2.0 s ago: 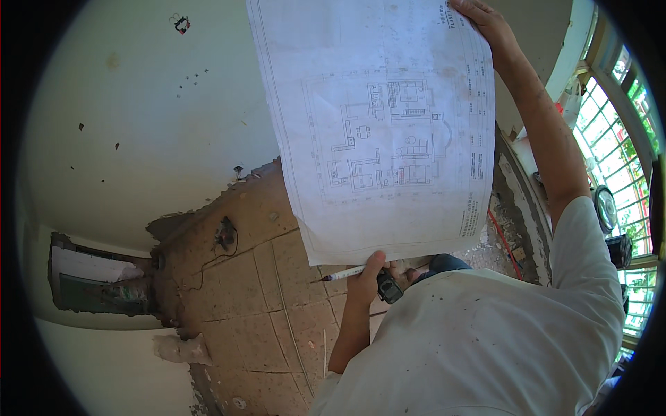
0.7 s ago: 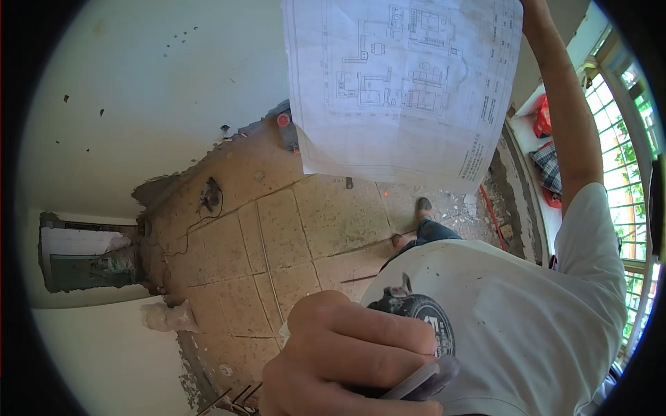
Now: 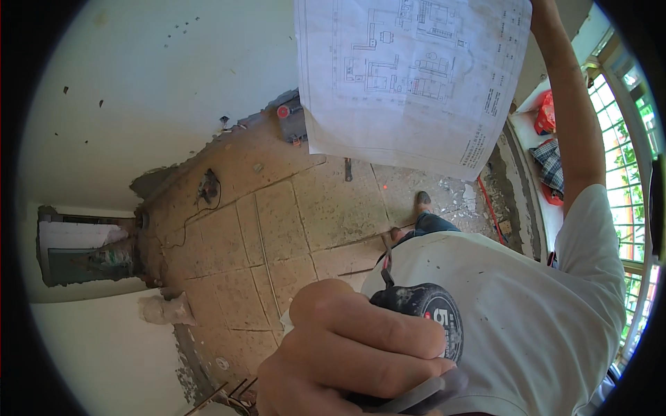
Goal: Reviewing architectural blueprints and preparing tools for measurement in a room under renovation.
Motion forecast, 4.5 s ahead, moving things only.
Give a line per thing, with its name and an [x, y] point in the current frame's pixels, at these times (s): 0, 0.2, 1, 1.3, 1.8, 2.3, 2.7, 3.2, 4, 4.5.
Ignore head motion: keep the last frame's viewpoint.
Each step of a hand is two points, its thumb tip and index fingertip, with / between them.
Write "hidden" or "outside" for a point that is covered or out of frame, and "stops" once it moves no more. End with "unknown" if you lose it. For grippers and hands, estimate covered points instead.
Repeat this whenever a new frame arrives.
floor plan blueprint sheet: [408, 50] [408, 51] [401, 53] [402, 52] [405, 53] [405, 54] [390, 58] [403, 56] [403, 58] [399, 60]
black tape measure: [418, 328] [410, 337] [406, 343] [402, 345] [406, 323] [413, 325] [402, 345] [405, 325] [391, 331] [392, 318]
white marker pen: [425, 395] [413, 401] [413, 412] [411, 413] [405, 390] [408, 389] [389, 406] [390, 394] [367, 401] [378, 382]

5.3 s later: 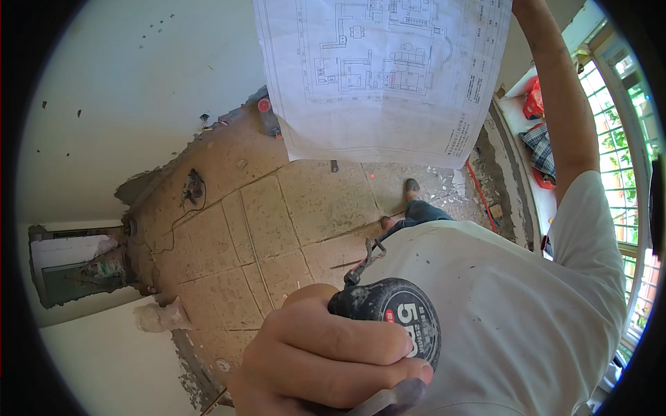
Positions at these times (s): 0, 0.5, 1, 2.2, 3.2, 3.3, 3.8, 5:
black tape measure: [393, 319] [393, 323] [386, 321] [359, 218] [363, 221] [366, 219] [360, 226] hidden
white marker pen: [389, 400] [389, 401] [376, 396] [298, 205] [297, 224] [299, 221] [293, 231] hidden
left hand: outside outside outside [331, 176]/[331, 166] [333, 178]/[340, 186] [330, 181]/[339, 187] [325, 186]/[334, 192] unknown

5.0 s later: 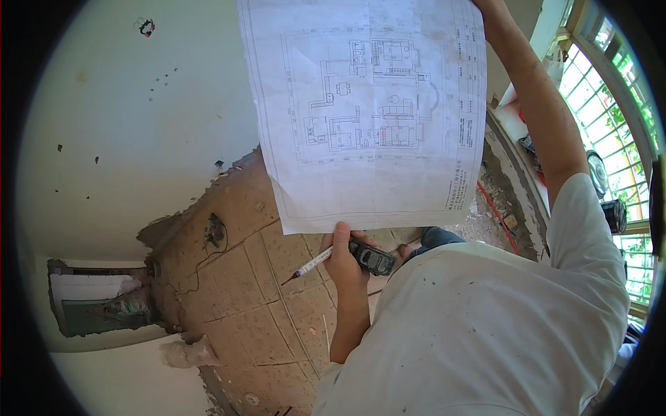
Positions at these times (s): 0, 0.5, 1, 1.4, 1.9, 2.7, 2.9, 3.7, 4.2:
floor plan blueprint sheet: [369, 98] [370, 100] [369, 101] [364, 103] [358, 102] stops

